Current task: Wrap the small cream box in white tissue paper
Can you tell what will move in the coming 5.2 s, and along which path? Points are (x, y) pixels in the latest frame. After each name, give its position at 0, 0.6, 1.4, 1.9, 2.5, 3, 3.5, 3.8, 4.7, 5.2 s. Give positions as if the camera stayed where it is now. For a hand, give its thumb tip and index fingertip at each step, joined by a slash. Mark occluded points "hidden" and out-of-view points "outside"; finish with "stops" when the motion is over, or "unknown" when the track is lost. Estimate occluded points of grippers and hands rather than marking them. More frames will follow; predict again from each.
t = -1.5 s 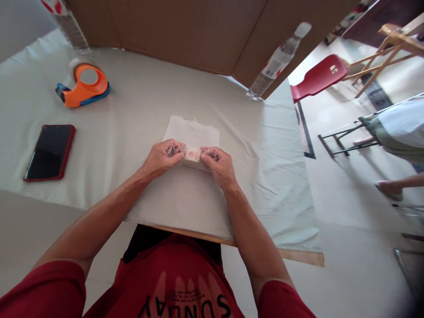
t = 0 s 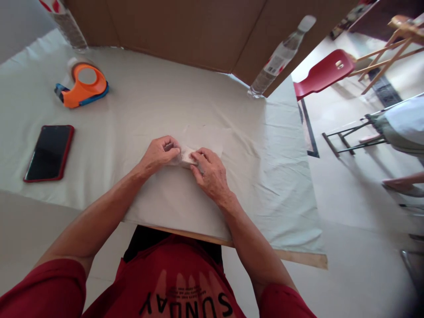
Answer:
small cream box: (189, 157) (188, 157) hidden hidden hidden (192, 159) (194, 159) (194, 163) (196, 164) (199, 166)
white tissue paper: (195, 148) (192, 143) (192, 142) (195, 141) (200, 142) (204, 148) (204, 150) (201, 151) (205, 151) (206, 153)
left hand: (181, 151)/(179, 151) (171, 147)/(162, 141) (172, 148)/(166, 142) (177, 154)/(172, 152) (182, 149)/(184, 149) (187, 156)/(192, 153) (187, 157)/(193, 153) (188, 161)/(194, 159) (189, 162)/(196, 157) (192, 166)/(197, 165)
right hand: (194, 165)/(189, 157) (189, 166)/(186, 153) (191, 164)/(186, 154) (191, 163)/(185, 155) (191, 166)/(188, 154) (215, 158)/(214, 147) (215, 163)/(217, 163) (215, 163)/(220, 158) (213, 163)/(222, 154) (210, 159)/(223, 144)

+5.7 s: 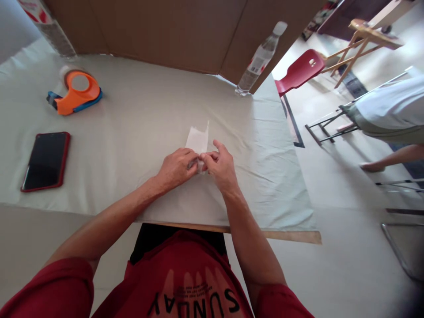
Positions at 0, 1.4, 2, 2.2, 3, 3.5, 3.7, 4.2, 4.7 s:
white tissue paper: (198, 147) (197, 148) (196, 144) (197, 146) (197, 145) (198, 157) (197, 166) (197, 162) (191, 162)
left hand: (193, 163)/(198, 161) (195, 162)/(196, 155) (195, 162)/(202, 154) (195, 161)/(201, 155) (195, 162)/(199, 155) (195, 161)/(193, 148) (194, 164)/(191, 161) stops
right hand: (202, 154)/(210, 140) (210, 155)/(208, 138) (205, 152)/(201, 140) (208, 144)/(208, 138) (197, 140)/(196, 139) (202, 157)/(197, 157) (202, 168)/(196, 164) (198, 165)/(195, 160) (194, 152)/(193, 155)

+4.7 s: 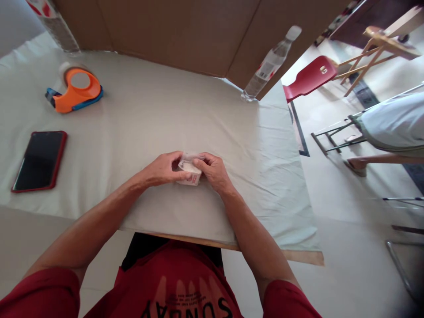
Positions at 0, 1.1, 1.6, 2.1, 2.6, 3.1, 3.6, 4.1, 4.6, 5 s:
left hand: (193, 172)/(188, 166) (189, 169)/(190, 156) (191, 170)/(193, 161) (191, 168)/(189, 169) (184, 165)/(189, 163) (183, 165)/(187, 165) (182, 165)/(186, 164) (181, 161)/(184, 158) (174, 155)/(177, 153) (174, 158)/(179, 157)
right hand: (193, 160)/(193, 162) (189, 172)/(193, 155) (191, 160)/(188, 162) (191, 162)/(188, 169) (187, 170)/(186, 163) (183, 181)/(184, 166) (187, 179)/(190, 155) (194, 173)/(195, 154) (199, 165)/(199, 159) (188, 168)/(190, 156)

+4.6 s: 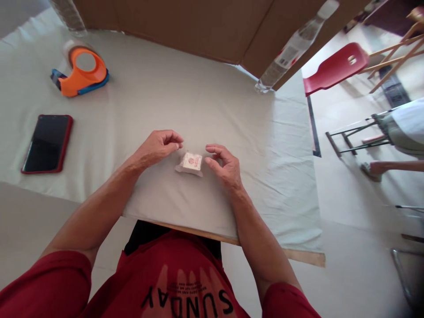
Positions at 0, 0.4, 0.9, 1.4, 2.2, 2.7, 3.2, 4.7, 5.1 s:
small cream box: (192, 163) (193, 162) (194, 164) (194, 164) (194, 164) (189, 164) (193, 158) (248, 145) (250, 147)
white tissue paper: (190, 164) (191, 163) (192, 162) (192, 163) (197, 147) (196, 148) (194, 151) (190, 151) (190, 151)
left hand: (181, 146)/(184, 145) (181, 150)/(186, 149) (184, 150)/(188, 149) (192, 154)/(194, 155) (184, 133)/(185, 140) (189, 150)/(179, 145) (164, 128)/(163, 124) (193, 169)/(193, 139) (188, 170)/(192, 138)
right hand: (207, 158)/(206, 152) (195, 160)/(197, 148) (199, 145)/(200, 153) (202, 124)/(204, 135) (212, 139)/(208, 143) (205, 141)/(200, 147) (231, 135)/(231, 133) (242, 145)/(253, 131) (193, 178)/(194, 145)

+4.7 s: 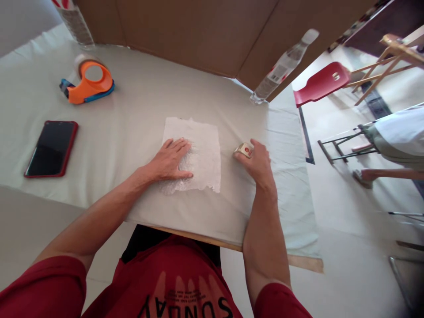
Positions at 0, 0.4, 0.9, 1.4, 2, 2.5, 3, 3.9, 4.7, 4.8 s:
small cream box: (244, 151) (246, 153) (246, 153) (236, 144) (192, 160) (192, 159) (192, 158) (191, 162) hidden hidden
white tissue paper: (193, 155) (193, 155) (193, 155) (193, 155) (193, 155) (193, 155) (191, 143) (192, 146) (190, 146) (189, 146)
left hand: (192, 173)/(192, 145) (187, 175)/(191, 144) (180, 171)/(183, 141) (181, 171)/(184, 142) (180, 172)/(184, 142) (177, 157)/(185, 140) (189, 165)/(189, 152) (190, 155)/(184, 158) (170, 151)/(166, 145) (169, 154)/(162, 147)
right hand: (238, 151)/(248, 138) (193, 183)/(193, 150) (205, 169)/(208, 146) (227, 151)/(235, 137) (193, 167)/(192, 149) (192, 188)/(193, 174) (199, 157)/(199, 161) (205, 152)/(205, 151) (189, 163)/(184, 155) (189, 163)/(184, 156)

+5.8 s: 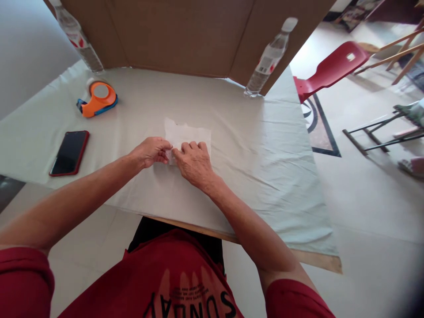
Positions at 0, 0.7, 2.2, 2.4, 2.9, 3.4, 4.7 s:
white tissue paper: (187, 140) (194, 146) (190, 141) (191, 145) (191, 144) (191, 146) (185, 165)
left hand: (173, 148)/(169, 147) (181, 156)/(181, 155) (185, 157)/(186, 148) (184, 159)/(187, 146) (185, 158)/(192, 154) (185, 159)/(193, 154) (174, 166)/(182, 157)
right hand: (179, 156)/(177, 154) (203, 160)/(210, 155) (187, 165)/(187, 142) (197, 158)/(196, 142) (198, 144)/(196, 141) (187, 136)/(195, 139) (186, 172)/(178, 163)

